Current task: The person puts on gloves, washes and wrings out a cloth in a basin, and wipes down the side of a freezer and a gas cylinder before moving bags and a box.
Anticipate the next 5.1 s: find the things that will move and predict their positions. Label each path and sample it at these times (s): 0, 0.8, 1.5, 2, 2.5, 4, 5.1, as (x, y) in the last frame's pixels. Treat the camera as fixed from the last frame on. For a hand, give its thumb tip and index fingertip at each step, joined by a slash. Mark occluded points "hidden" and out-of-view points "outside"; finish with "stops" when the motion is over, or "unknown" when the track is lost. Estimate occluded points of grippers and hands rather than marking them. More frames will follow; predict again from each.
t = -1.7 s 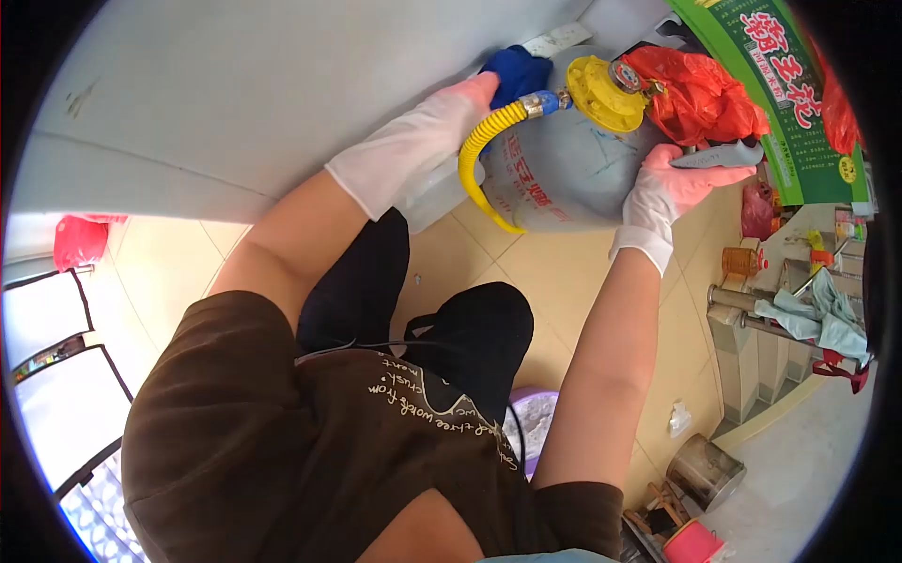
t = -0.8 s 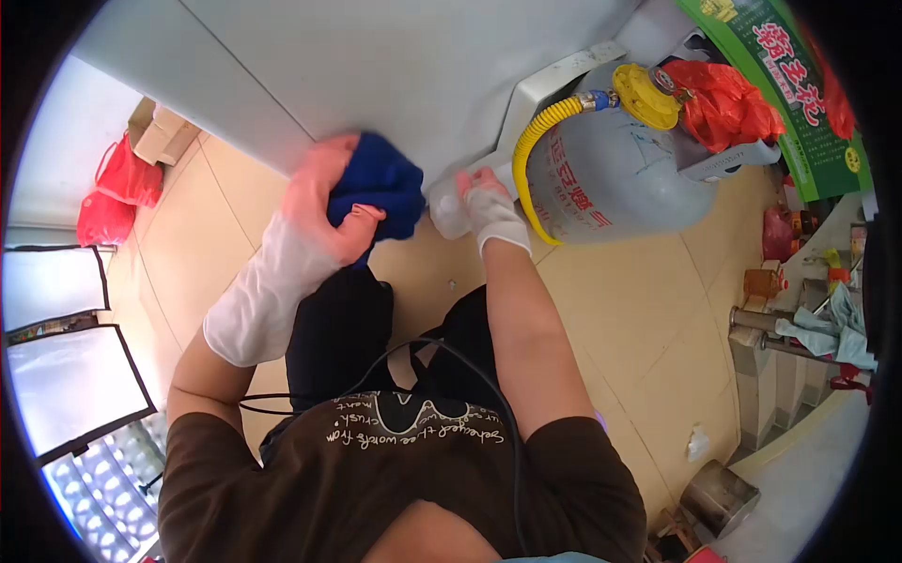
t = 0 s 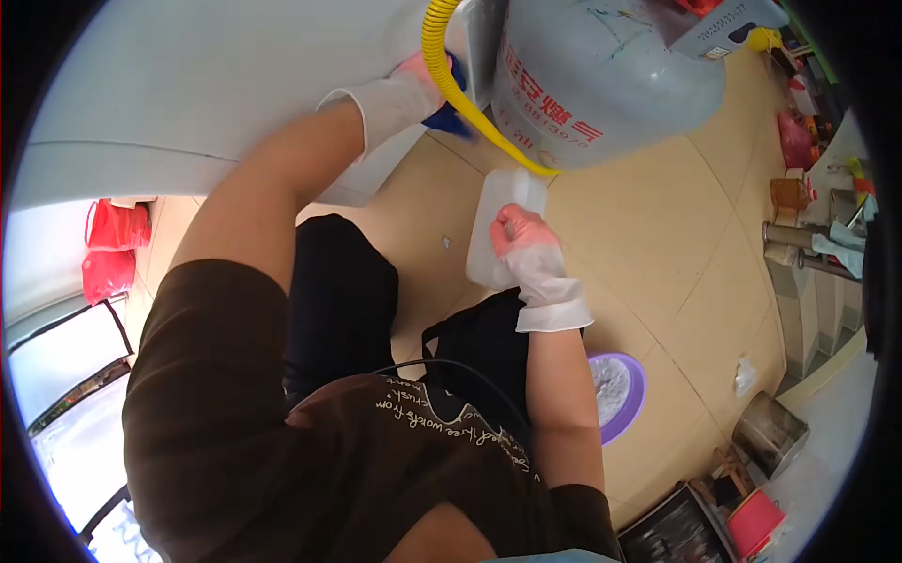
dark blue cloth: (450, 101) (383, 161) (385, 173) (197, 178) (381, 114) (319, 233) outside
translucent white plastic jug: (503, 225) (474, 208) (462, 198) (460, 204) (463, 208) (454, 164) (461, 161)
left hand: (441, 81)/(442, 82) (408, 171)/(405, 163) (354, 170)/(365, 151) (113, 186)/(142, 136) (401, 125)/(411, 103) (284, 236)/(311, 205) (489, 27)/outside
right hand: (499, 228)/(503, 222) (479, 212)/(483, 204) (469, 196)/(472, 190) (463, 191)/(462, 188) (475, 200)/(470, 191) (440, 153)/(445, 127) unknown

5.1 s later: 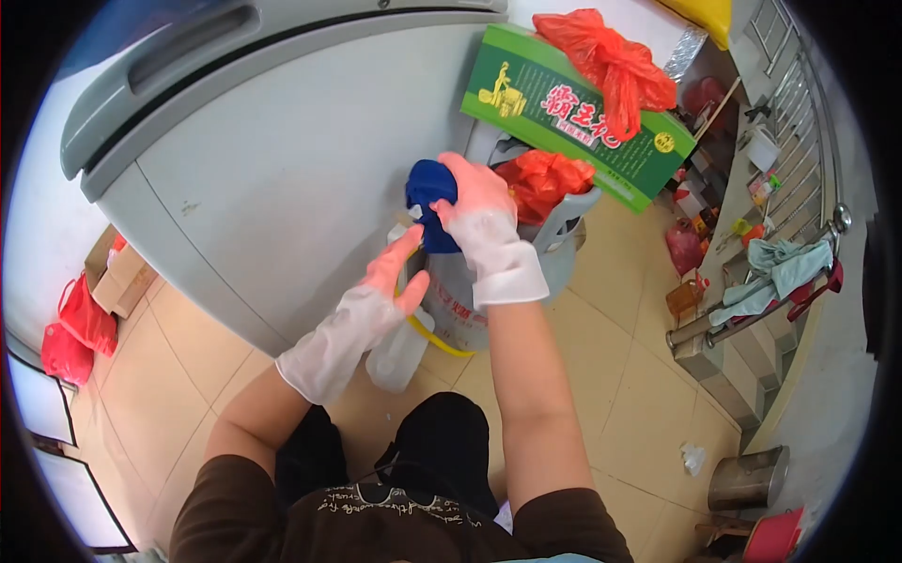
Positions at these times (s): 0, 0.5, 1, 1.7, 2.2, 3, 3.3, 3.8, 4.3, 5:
dark blue cloth: (431, 201) (522, 279) (463, 316) (460, 373) (458, 402) (463, 415) (453, 406) (459, 408) (648, 480) (795, 407)
light blue printed bag: (120, 25) (120, 25) (120, 25) (339, 57) (429, 98) (460, 172) (464, 171) (453, 186) (460, 151) (453, 169)
left hand: (420, 280)/(415, 234) (418, 282)/(416, 231) (160, 282)/(113, 145) outside (373, 119)/(376, 98) (436, 221)/(437, 189) (439, 198)/(431, 186) (417, 218)/(417, 184) (467, 123)/(454, 115) (661, 70)/(594, 14)
right hand: (449, 206)/(454, 167) (535, 294)/(560, 256) (480, 312)/(491, 273) (471, 374)/(479, 343) (470, 400)/(477, 378) (477, 413)/(488, 396) (465, 407)/(476, 388) (471, 407)/(485, 390) (680, 457)/(678, 439) (827, 384)/(805, 390)

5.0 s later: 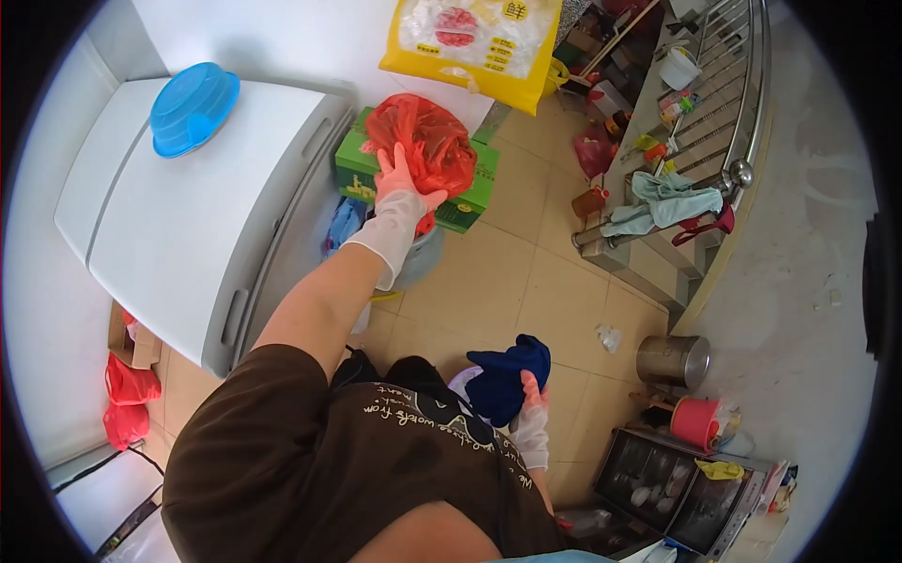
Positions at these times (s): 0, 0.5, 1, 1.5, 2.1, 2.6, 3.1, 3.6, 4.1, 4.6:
dark blue cloth: (505, 377) (543, 247) (426, 101) (423, 141) (392, 133) (495, 184) (370, 114) (501, 195) (522, 212) (495, 213)
knotted red plastic bag: (423, 144) (413, 139) (331, 136) (312, 200) (326, 167) (338, 147) (316, 165) (262, 126) (218, 149) (215, 148)
left hand: (440, 198)/(398, 148) (386, 122)/(379, 106) (378, 59)/(344, 60) (268, 162)/(278, 148) (303, 116)/(314, 114) (329, 90)/(341, 94) (292, 109)/(300, 116) (228, 67)/(249, 56) (157, 152)/(152, 150) (371, 127)/(352, 126)
right hand: (529, 374)/(530, 366) (558, 236)/(558, 234) (438, 125)/(442, 87) (452, 145)/(431, 128) (414, 135)/(397, 113) (516, 190)/(502, 171) (384, 132)/(377, 106) (514, 201)/(511, 181) (532, 206)/(536, 201) (488, 189)/(506, 197)

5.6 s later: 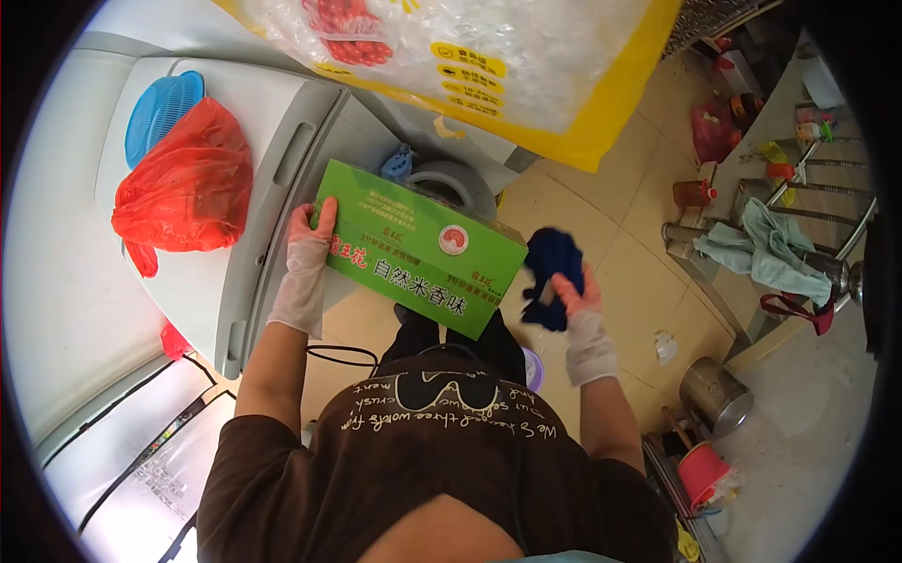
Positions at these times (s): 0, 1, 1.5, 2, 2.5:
dark blue cloth: (551, 274) (496, 270) (493, 241) (491, 216) (477, 329)
green cardboard box: (419, 246) (407, 268) (392, 268) stops
right hand: (547, 276)/(561, 257) (504, 269)/(500, 253) (459, 150)/(451, 135) (476, 256)/(473, 241) (471, 315)/(475, 305)

